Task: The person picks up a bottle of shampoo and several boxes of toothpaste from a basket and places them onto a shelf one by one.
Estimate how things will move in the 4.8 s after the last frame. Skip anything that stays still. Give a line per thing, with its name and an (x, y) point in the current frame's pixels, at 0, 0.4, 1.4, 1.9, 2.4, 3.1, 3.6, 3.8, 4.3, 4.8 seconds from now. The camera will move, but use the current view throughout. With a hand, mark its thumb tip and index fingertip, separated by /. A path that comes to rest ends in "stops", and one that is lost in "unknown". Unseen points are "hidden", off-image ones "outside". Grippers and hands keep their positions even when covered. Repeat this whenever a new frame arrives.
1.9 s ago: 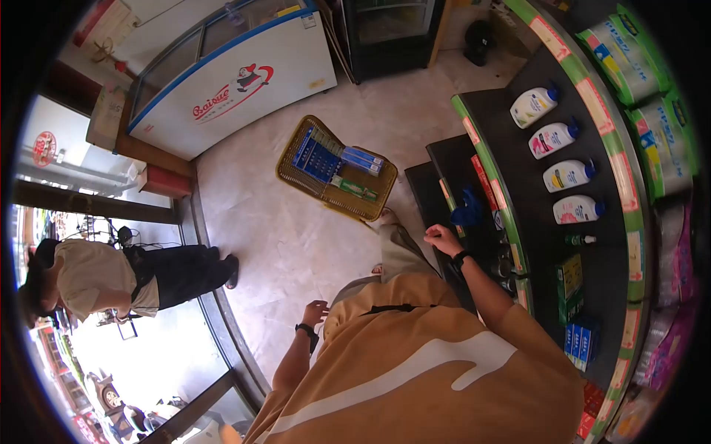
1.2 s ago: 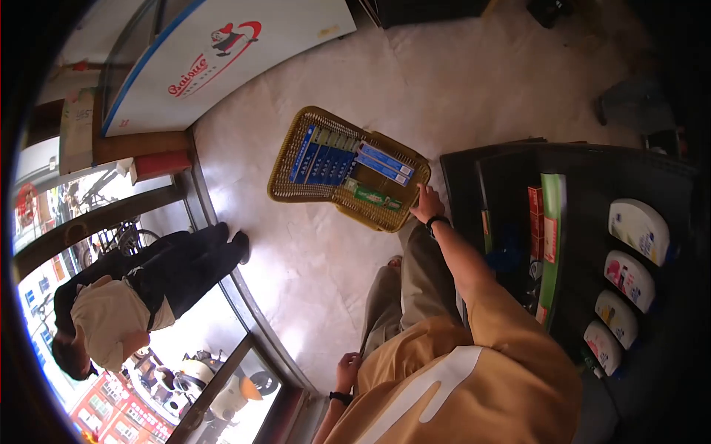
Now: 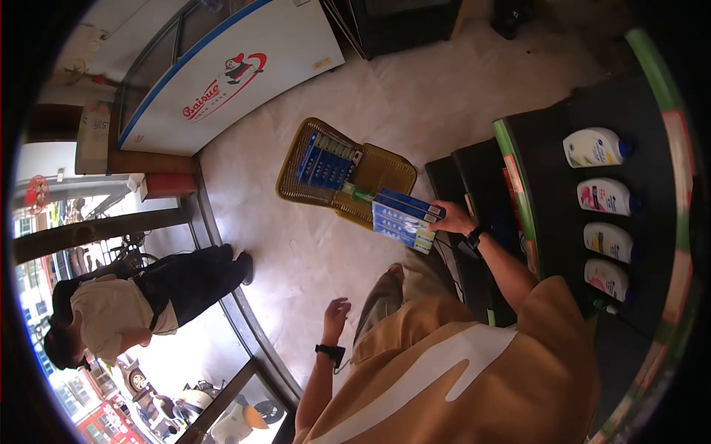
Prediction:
stack of blue toothpaste boxes: (404, 219) (408, 340) (542, 410) (555, 407) (556, 406) (555, 401) (555, 405) (558, 399) stops
left hand: (349, 306)/(346, 299) (385, 343)/(383, 320) (531, 410)/(545, 396) (552, 408)/(563, 397) (555, 412)/(571, 397) (559, 410)/(574, 395) (560, 408)/(570, 398) (557, 396)/(572, 383) (559, 397)/(574, 387) (560, 397)/(578, 386)
right hand: (430, 230)/(428, 208) (442, 350)/(436, 322) (531, 433)/(552, 418) (543, 422)/(561, 416) (547, 414)/(563, 414) (552, 406)/(566, 406) (549, 413)/(560, 413) (549, 413)/(561, 411) stops

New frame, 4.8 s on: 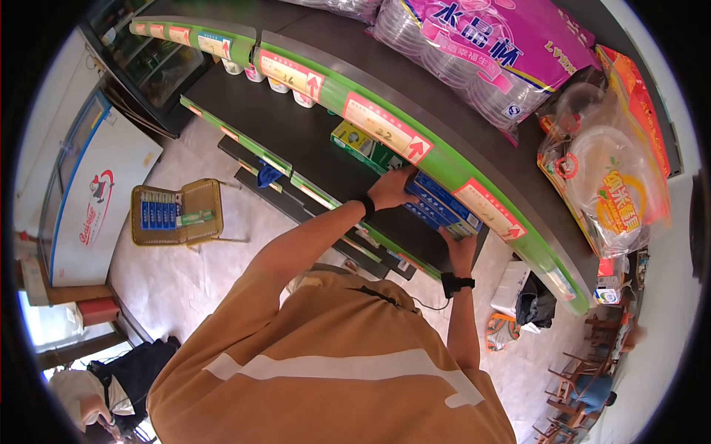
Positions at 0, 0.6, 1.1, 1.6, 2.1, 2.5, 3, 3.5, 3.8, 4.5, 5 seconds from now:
stack of blue toothpaste boxes: (442, 206) (445, 208) (446, 189) stops
left hand: (415, 201)/(418, 170) (419, 203)/(423, 173) (358, 220)/(360, 206) (264, 238)/(266, 233) (219, 333)/(220, 332) (214, 311)/(215, 310) (192, 274)/(194, 273) (176, 259)/(178, 258) (147, 232)/(149, 231) (149, 226)/(150, 224) (141, 213)/(144, 213)
right hand: (443, 230)/(458, 219) (446, 233)/(465, 219) (439, 246)/(474, 238) (271, 226)/(269, 220) unknown

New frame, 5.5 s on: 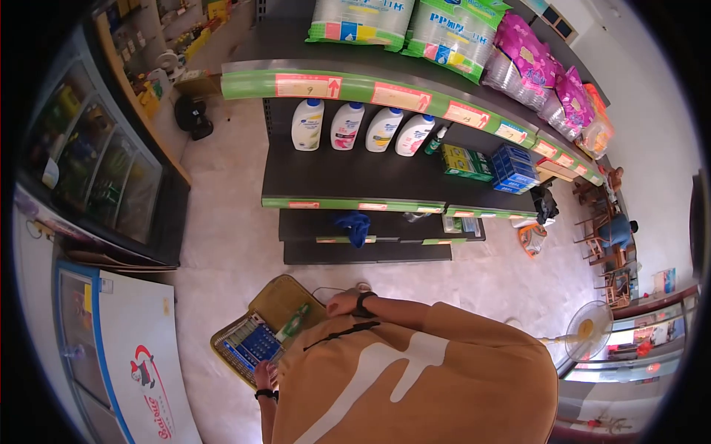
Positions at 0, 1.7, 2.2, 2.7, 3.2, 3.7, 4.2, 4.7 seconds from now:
blue toothpaste box: (239, 355) (239, 355) (239, 355) (239, 355) (239, 355) (237, 355) (241, 353) (325, 312)
left hand: (265, 361)/(266, 359) (274, 364)/(274, 367) (273, 368)/(272, 367) (264, 374)/(266, 371) (250, 368)/(259, 366) (250, 371)/(257, 369) (251, 374)/(261, 374) (301, 335)/(305, 335)
right hand: (329, 318)/(329, 314) (343, 313)/(340, 310) (344, 314)/(344, 312) (351, 319)/(352, 317) (369, 332)/(371, 331) (373, 329)/(375, 328) (353, 315)/(354, 315) (367, 304)/(365, 295)

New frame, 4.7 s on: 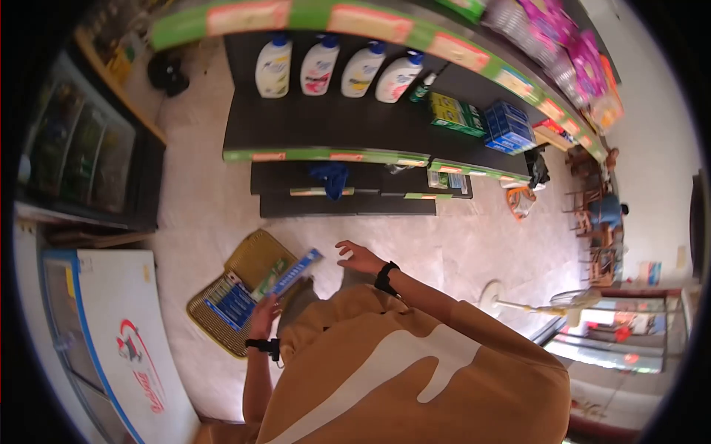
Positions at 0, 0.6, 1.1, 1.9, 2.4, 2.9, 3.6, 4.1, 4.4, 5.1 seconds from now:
blue toothpaste box: (295, 272) (419, 240) (461, 221) (478, 172) (486, 161) (487, 156) (481, 154) (485, 146) (487, 146) hidden
left hand: (271, 297)/(276, 297) (393, 252)/(381, 243) (439, 226)/(430, 210) (447, 108)/(436, 104) (451, 109)/(440, 103) (444, 107)/(438, 105) (459, 127)/(447, 117) (472, 142)/(469, 128) (478, 147)/(477, 132) (456, 110)/(451, 99)
right hand: (340, 264)/(338, 254) (440, 241)/(430, 242) (482, 229)/(469, 231) (498, 181)/(482, 185) (504, 167)/(489, 171) (506, 162)/(492, 166) (501, 161)/(490, 165) (508, 155)/(493, 159) (512, 154)/(494, 158) (506, 183)/(498, 181)

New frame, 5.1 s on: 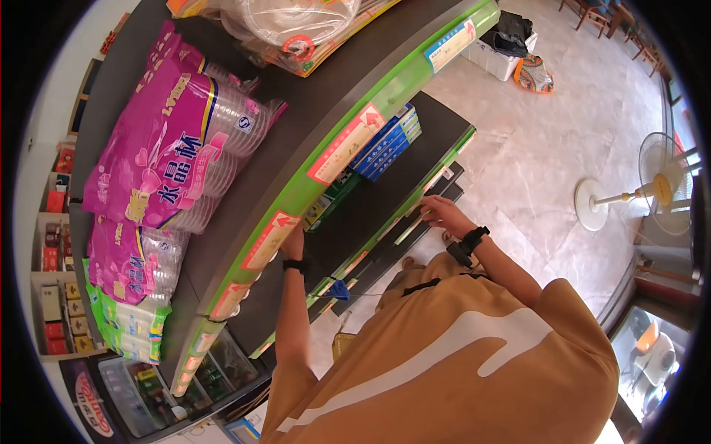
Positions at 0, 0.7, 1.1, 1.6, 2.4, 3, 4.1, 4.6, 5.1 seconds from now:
left hand: (300, 212)/(287, 208) (303, 205)/(292, 208) (335, 239)/(326, 236) (391, 304)/(387, 300) (411, 401)/(411, 397) (383, 412)/(384, 408) (351, 409)/(354, 411) (355, 402)/(356, 407) (349, 405)/(352, 407)
right hand: (427, 201)/(420, 204) (429, 202)/(424, 208) (440, 208)/(435, 211) (418, 245)/(417, 248) (368, 349)/(369, 347) (327, 387)/(329, 385) (331, 378)/(335, 376) (352, 383)/(355, 380) (347, 389)/(351, 387)

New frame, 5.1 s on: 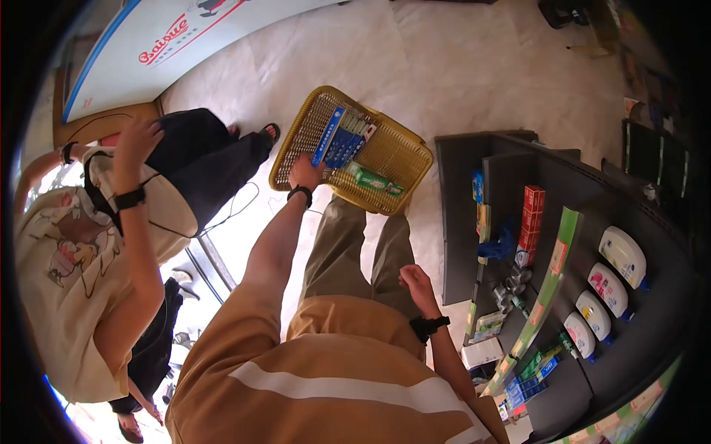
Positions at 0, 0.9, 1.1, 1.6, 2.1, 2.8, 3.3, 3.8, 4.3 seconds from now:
pair of blue toothpaste boxes: (329, 138) (404, 290) (411, 296) (427, 344) (425, 376) (456, 380) (489, 382) stops
left hand: (322, 164)/(311, 157) (376, 296)/(381, 284) (389, 307)/(394, 291) (418, 362)/(435, 349) (421, 392)/(435, 381) (467, 401)/(474, 386) (499, 401)/(511, 391) stops
right hand: (404, 271)/(402, 271) (424, 314)/(438, 295) (431, 323)/(439, 306) (430, 378)/(430, 361) (422, 399)/(425, 390) (451, 400)/(448, 386) (482, 397)/(484, 387) (489, 402)/(494, 396) (488, 399)/(491, 393)

